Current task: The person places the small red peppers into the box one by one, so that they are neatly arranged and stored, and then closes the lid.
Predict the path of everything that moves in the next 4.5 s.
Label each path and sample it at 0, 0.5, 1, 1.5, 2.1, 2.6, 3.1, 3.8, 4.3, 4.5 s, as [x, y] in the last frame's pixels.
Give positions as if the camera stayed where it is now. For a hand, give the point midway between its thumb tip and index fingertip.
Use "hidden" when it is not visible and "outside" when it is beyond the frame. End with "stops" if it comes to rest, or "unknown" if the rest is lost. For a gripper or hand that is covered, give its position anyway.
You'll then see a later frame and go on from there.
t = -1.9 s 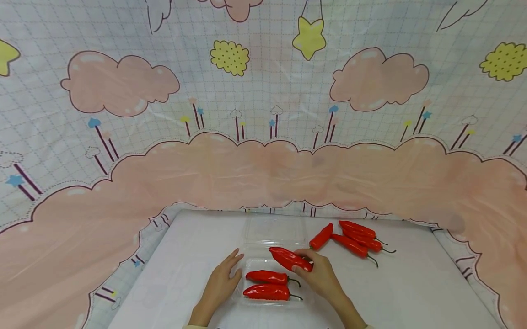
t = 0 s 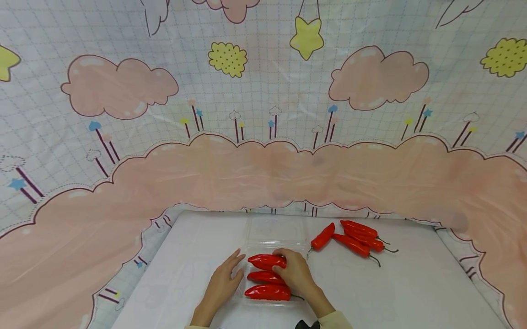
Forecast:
right hand: [267, 262] [267, 263] [267, 264] [269, 262] [272, 256] [280, 252] [293, 248] [309, 248] [322, 246] [327, 246]

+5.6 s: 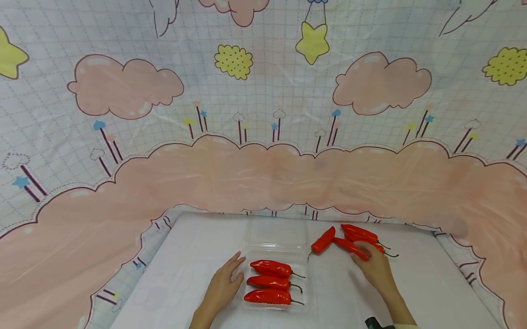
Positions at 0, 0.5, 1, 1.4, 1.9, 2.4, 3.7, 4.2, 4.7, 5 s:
small red pepper: [352, 249] [352, 249] [352, 249] [352, 249] [351, 250] [351, 248] [338, 241] [330, 244] [322, 245] [315, 249]
right hand: [347, 249] [353, 250] [354, 252] [354, 253] [353, 256] [354, 255] [342, 248] [334, 250] [326, 252] [319, 254]

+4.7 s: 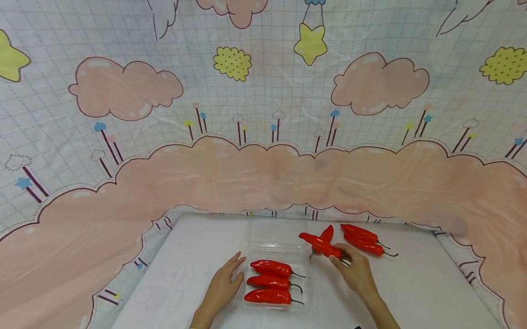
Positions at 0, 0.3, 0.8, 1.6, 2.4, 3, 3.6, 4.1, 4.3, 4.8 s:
small red pepper: [321, 245] [315, 249] [304, 253] [289, 261] [275, 267] [273, 268] stops
right hand: [326, 251] [319, 254] [307, 258] [294, 265] [280, 270] [276, 272] [279, 269] [283, 259] [285, 257] [291, 252]

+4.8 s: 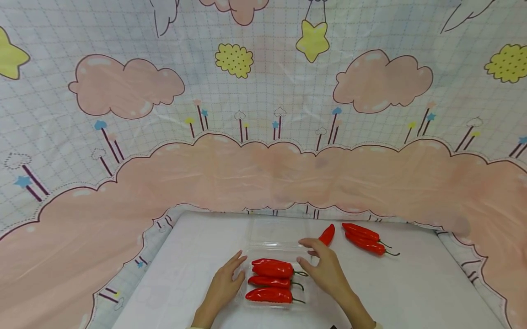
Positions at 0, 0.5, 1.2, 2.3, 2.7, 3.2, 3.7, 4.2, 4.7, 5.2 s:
right hand: [292, 251] [306, 244] [318, 240] [321, 239] [319, 237] [322, 239] [327, 240] [330, 242] [332, 241] [333, 239]

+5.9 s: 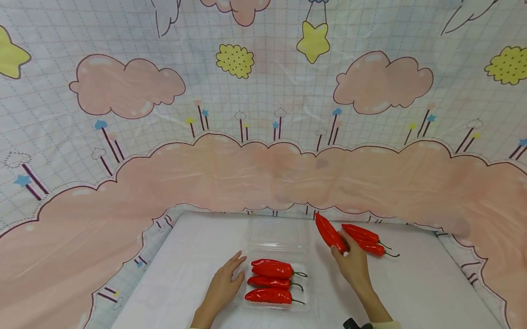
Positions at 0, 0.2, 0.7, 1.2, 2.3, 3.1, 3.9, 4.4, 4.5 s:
small red pepper: [330, 234] [327, 235] [319, 239] [309, 246] [292, 260] [280, 276] [274, 283] [270, 285] [269, 285]
right hand: [330, 239] [327, 240] [319, 244] [309, 250] [293, 264] [280, 279] [277, 285] stops

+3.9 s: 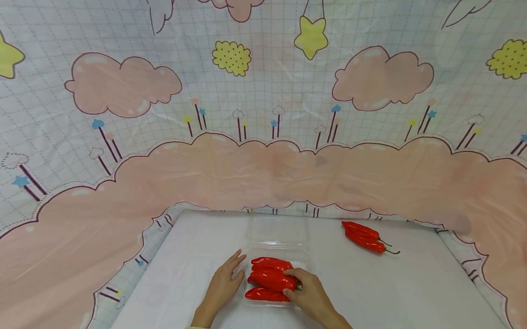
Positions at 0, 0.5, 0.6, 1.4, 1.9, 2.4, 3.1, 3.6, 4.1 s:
right hand: [277, 283] [273, 284] [273, 283] [279, 271] [286, 262] [299, 252] [315, 244] [327, 241] [335, 239]

